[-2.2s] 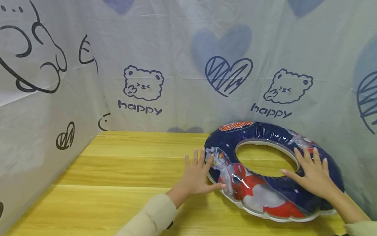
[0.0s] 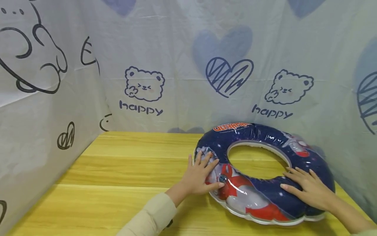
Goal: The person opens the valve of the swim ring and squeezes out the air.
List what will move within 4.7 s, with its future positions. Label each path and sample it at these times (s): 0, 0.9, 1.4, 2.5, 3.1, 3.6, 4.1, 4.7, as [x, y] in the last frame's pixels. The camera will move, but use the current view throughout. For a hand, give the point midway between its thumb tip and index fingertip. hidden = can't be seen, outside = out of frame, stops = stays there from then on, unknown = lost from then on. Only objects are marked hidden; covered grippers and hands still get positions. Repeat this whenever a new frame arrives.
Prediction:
inflatable swim ring, navy print and white: [263, 171] [251, 170] [250, 171] [232, 174] [221, 176] [215, 176] [206, 176] [206, 177]
right hand: [275, 177] [257, 182] [254, 185] [251, 185] [249, 184] [244, 186] [249, 179] [260, 166]

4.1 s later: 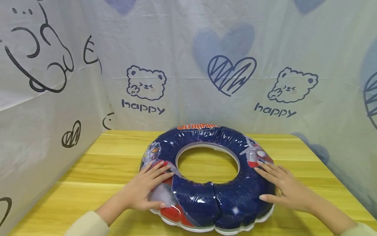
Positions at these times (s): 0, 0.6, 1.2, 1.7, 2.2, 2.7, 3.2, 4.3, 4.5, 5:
inflatable swim ring, navy print and white: [207, 176] [207, 176] [208, 176] [207, 176] [209, 174] [213, 167] [233, 148] [229, 132] [228, 142] [223, 164]
left hand: [170, 185] [178, 190] [191, 200] [192, 200] [193, 199] [196, 194] [193, 186] [181, 124] [180, 135] [181, 173]
right hand: [251, 179] [262, 165] [263, 166] unknown

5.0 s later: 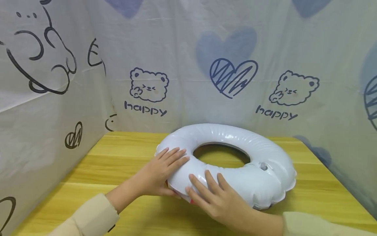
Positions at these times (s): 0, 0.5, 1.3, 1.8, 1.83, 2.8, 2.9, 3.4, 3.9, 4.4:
inflatable swim ring, navy print and white: [226, 164] [223, 167] [214, 169] [213, 169] [212, 169] [211, 171] [211, 171] [214, 172] stops
left hand: [183, 173] [181, 178] [168, 179] [163, 178] [163, 178] [191, 187] [194, 188] [203, 189] [206, 190] [202, 188]
right hand: [193, 187] [197, 202] [237, 174] [238, 181] [238, 181] [235, 185] [234, 186] [227, 190] [227, 190] [223, 191]

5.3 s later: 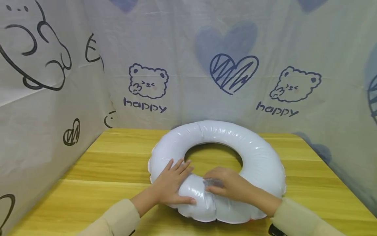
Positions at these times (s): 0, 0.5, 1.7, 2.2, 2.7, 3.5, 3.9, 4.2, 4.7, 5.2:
inflatable swim ring, navy print and white: [216, 168] [216, 168] [216, 168] [214, 168] [209, 168] stops
right hand: [203, 181] [203, 180] [214, 167] [227, 172] [231, 172] [228, 169] [226, 168] [225, 170] [226, 172] [226, 174]

